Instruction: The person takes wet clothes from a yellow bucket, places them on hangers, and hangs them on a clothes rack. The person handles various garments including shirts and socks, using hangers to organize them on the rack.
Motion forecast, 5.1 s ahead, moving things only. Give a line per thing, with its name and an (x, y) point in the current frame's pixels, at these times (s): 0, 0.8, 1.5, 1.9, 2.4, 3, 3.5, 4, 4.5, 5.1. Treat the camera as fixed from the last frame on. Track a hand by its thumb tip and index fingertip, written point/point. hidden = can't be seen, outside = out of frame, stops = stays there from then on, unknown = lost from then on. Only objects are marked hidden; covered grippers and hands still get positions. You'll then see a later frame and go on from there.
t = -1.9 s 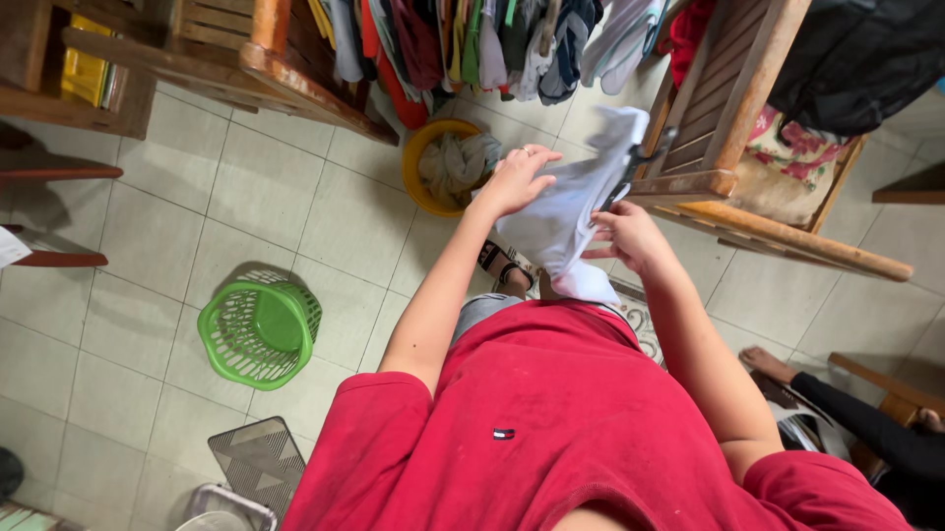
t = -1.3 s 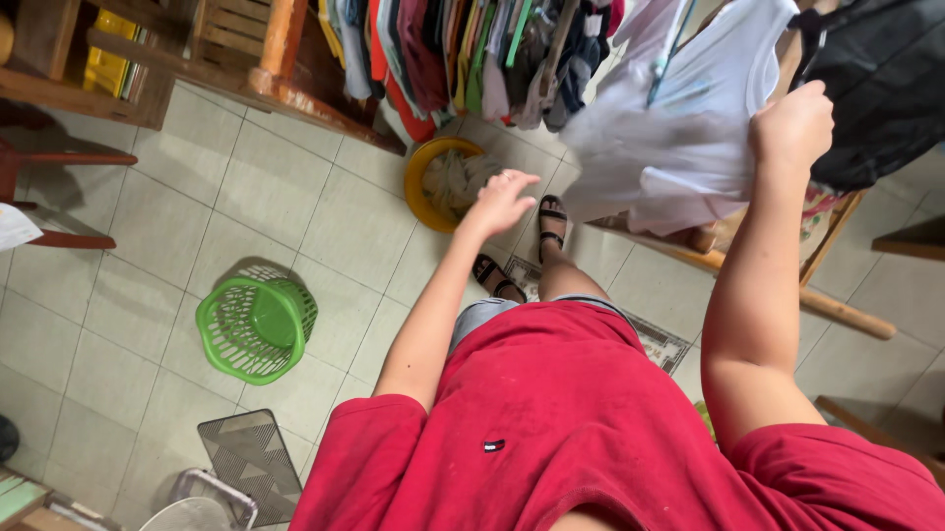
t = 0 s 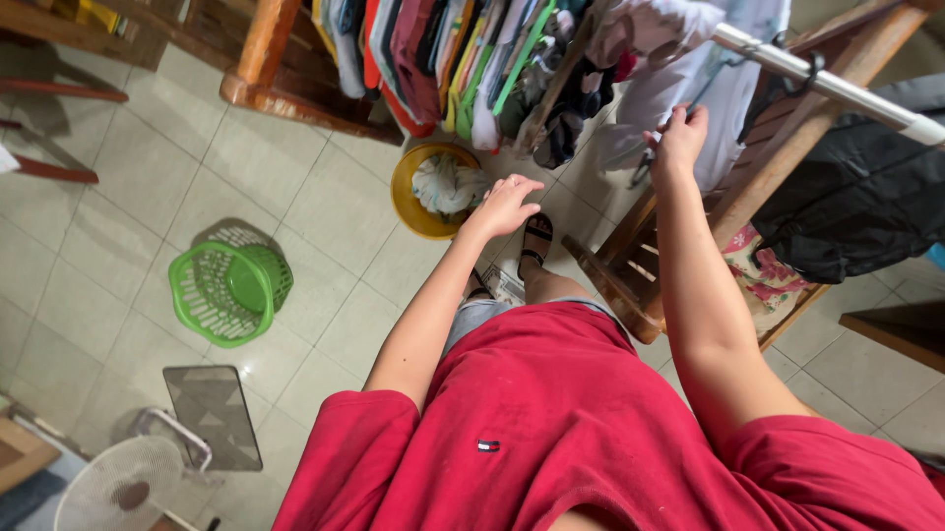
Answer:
white sleeveless shirt on a hanger: (709, 96) (628, 134) stops
blue hanger with a small white garment: hidden (344, 266) (299, 266) (265, 262) (226, 266) (214, 277) (272, 220) (307, 235) (310, 242) (348, 238)
pale garment with teal trim: (446, 184) (446, 184) (437, 204) (387, 202) (365, 216) (418, 263) (370, 250) (334, 247) (322, 214) (349, 244)
left hand: (535, 210)/(540, 186) (335, 326)/(338, 332) (320, 318)/(329, 326) (285, 308)/(300, 317) (290, 300)/(277, 291) (263, 296)/(238, 312) (281, 266)/(297, 256) (289, 290)/(290, 276) (299, 275)/(268, 269) (237, 296)/(280, 248)
right hand: (675, 103)/(674, 103) (413, 256)/(412, 262) (435, 222)/(434, 215) (364, 204)/(359, 190) (288, 242)/(275, 235) (362, 291)/(357, 287) (332, 248)/(304, 251) (296, 234)/(263, 248) (272, 192)/(234, 222) (326, 245)/(349, 204)

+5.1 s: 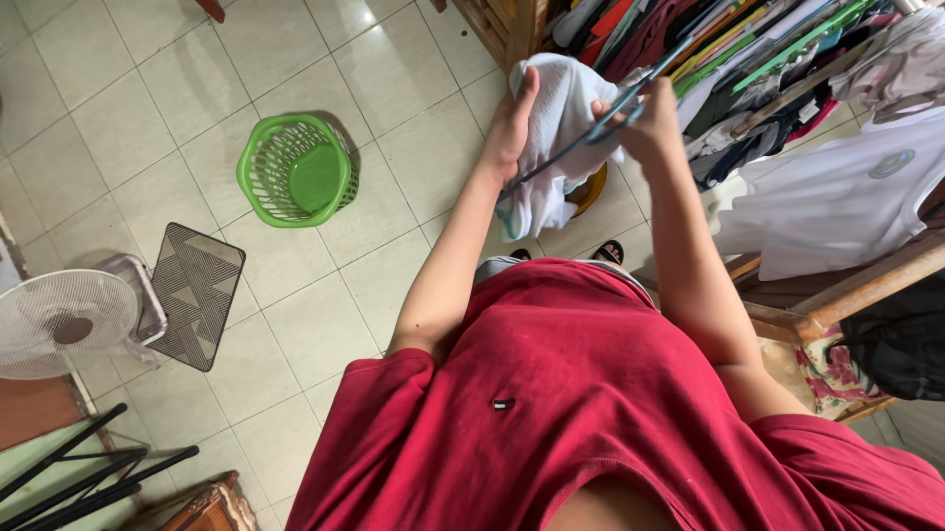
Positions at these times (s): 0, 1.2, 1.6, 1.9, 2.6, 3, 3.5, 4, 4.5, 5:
blue hanger with a small white garment: (613, 112) (622, 127) (625, 124) (629, 121) (626, 127) (636, 124) (746, 209) (780, 293) (804, 234) (837, 231)
pale garment with teal trim: (554, 136) (473, 119) (533, 201) (613, 195) (606, 203) (606, 189) (655, 233) (716, 293) (748, 233) (782, 215)
left hand: (529, 75)/(554, 76) outside (446, 102)/(422, 78) (605, 135)/(606, 124) (622, 143)/(596, 112) (619, 172)/(619, 125) (642, 184)/(653, 162) (742, 297)/(757, 292) (817, 278)/(812, 269) (826, 232)/(832, 214)
right hand: (597, 102)/(636, 83) (648, 77)/(644, 82) (613, 66)/(600, 75) (601, 61)/(583, 77) (607, 83)/(591, 107) (608, 74)/(605, 91) (805, 183)/(769, 177) (884, 250)/(859, 241) (894, 225)/(881, 221) outside

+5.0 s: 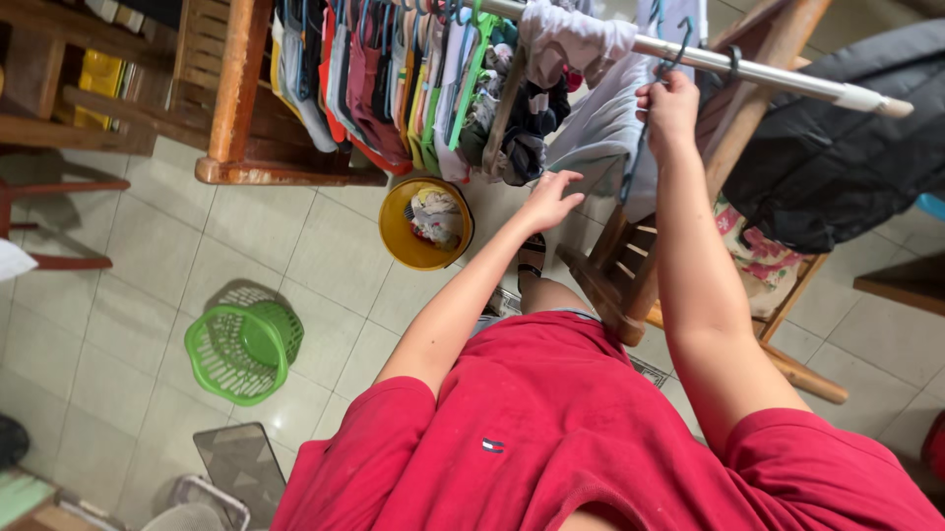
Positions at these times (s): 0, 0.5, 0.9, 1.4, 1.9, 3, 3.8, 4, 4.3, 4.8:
blue hanger with a small white garment: (644, 118) (645, 106) (557, 189) stops
pale garment with teal trim: (598, 133) (528, 216) stops
small light grey pants: hidden hidden hidden hidden hidden hidden (388, 254) (414, 241) (471, 245) (489, 223)
small pale pink printed garment: hidden hidden hidden hidden hidden (410, 310) (385, 283) (420, 284) (392, 267) (394, 259)
left hand: (581, 196)/(578, 174) (515, 212)/(507, 195) (443, 278)/(429, 269) (435, 293)/(426, 289) (438, 294)/(430, 290) (393, 308)/(393, 318) (387, 271)/(359, 246) (423, 261)/(408, 236) (411, 246)/(411, 238) (411, 226)/(409, 211)
right hand: (652, 86)/(649, 68) (650, 129)/(672, 105) (491, 245)/(480, 222) (448, 267)/(444, 265) (438, 261)/(435, 250) (449, 263)/(451, 255) (405, 252)/(395, 247) (427, 241)/(419, 237) (496, 218)/(494, 213) (541, 214)/(542, 205)

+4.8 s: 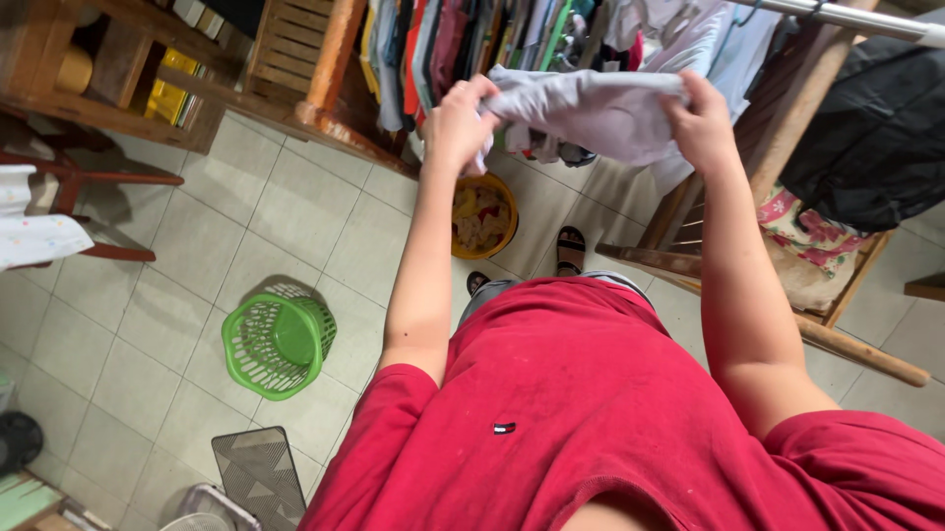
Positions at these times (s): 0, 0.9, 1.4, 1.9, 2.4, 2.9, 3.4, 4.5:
small light grey pants: (591, 112) (641, 111) (638, 139) (638, 5) (657, 34) stops
small pale pink printed garment: (470, 150) (557, 139) (531, 152) outside (603, 64) (641, 81) (600, 119) (621, 137)
left hand: (497, 104)/(497, 83) (571, 94)/(564, 77) (565, 118)/(556, 117) outside (610, 61)/(612, 8) (569, 85)/(583, 80) (592, 106)/(585, 99) (575, 90)/(596, 98)
right hand: (658, 102)/(660, 92) (730, 79)/(732, 54) (711, 108)/(721, 97) outside (652, 53)/(640, 57) (757, 23)/(773, 16) (613, 118)/(624, 114) (651, 133)/(663, 109)

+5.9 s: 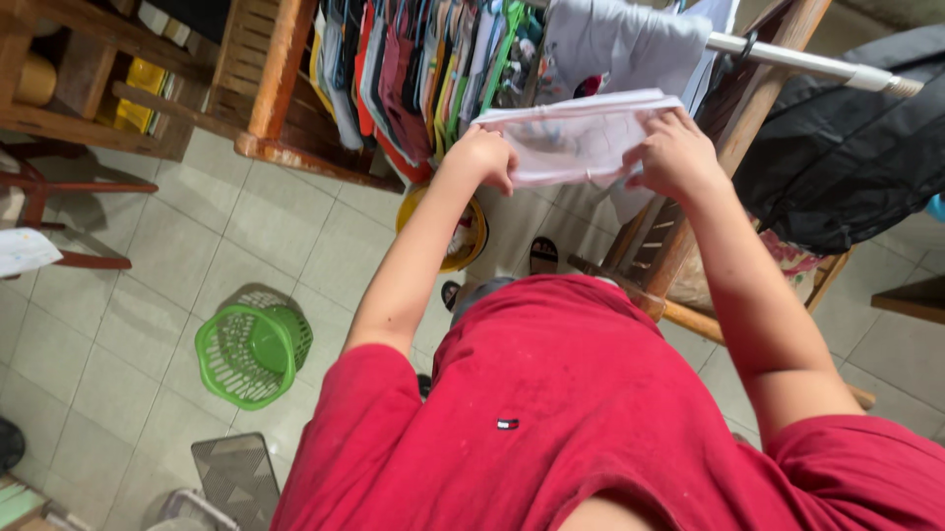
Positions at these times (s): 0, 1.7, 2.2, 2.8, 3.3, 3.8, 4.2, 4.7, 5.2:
small pale pink printed garment: (576, 140) (598, 57) (657, 74) (657, 74) hidden hidden hidden hidden hidden
yellow bucket: (444, 227) (444, 227) (444, 227) (444, 227) (444, 227) (416, 275) (401, 295) (415, 293) (450, 291)
green plastic laundry basket: (253, 353) (253, 353) (253, 353) (253, 353) (253, 353) (253, 353) (253, 353) (389, 372) (419, 350)
left hand: (504, 195)/(507, 174) outside (505, 148)/(496, 113) (450, 339)/(432, 332) (479, 340)/(471, 336) (474, 343)/(470, 344) (436, 359)/(425, 356) (432, 368)/(429, 368) (444, 367)/(438, 370)
right hand: (632, 190)/(622, 164) (670, 10)/outside (596, 148)/(596, 127) (519, 275)/(508, 249) (517, 286)/(525, 261) (501, 261)/(514, 252) (479, 279)/(488, 252) (493, 296)/(500, 270) (508, 280)/(500, 265)

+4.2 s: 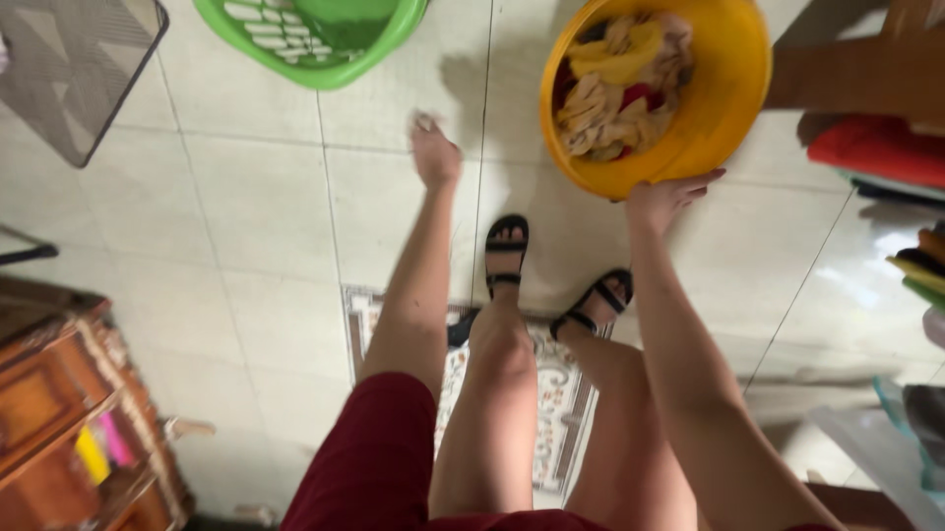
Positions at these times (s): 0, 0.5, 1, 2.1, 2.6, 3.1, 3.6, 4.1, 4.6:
yellow bucket: (656, 89) (633, 105) (638, 164) (625, 175) stops
green plastic laundry basket: (313, 22) (355, 55) (458, 140) (470, 89) (460, 89) (446, 89) (416, 123) stops
red and black striped socks: hidden hidden hidden hidden (577, 149) (585, 175) (625, 246) (683, 362) outside
bunch of small white and yellow garments: hidden hidden hidden hidden hidden hidden (604, 205) (612, 282) (674, 451)
left hand: (440, 140)/(432, 112) (413, 127)/(409, 118) (446, 186)/(432, 174) (465, 164)/(457, 135) (451, 171)/(442, 140) (445, 173)/(423, 152) (541, 211)/(543, 181) (561, 277)/(569, 234) (531, 421)/(638, 386)
right hand: (648, 165)/(727, 171) (621, 206)/(678, 199) (656, 215)/(688, 193) (576, 133)/(578, 119) (587, 184)/(604, 183) (595, 152)/(607, 148) (622, 245)/(622, 220) (700, 356)/(686, 336) outside/(823, 515)

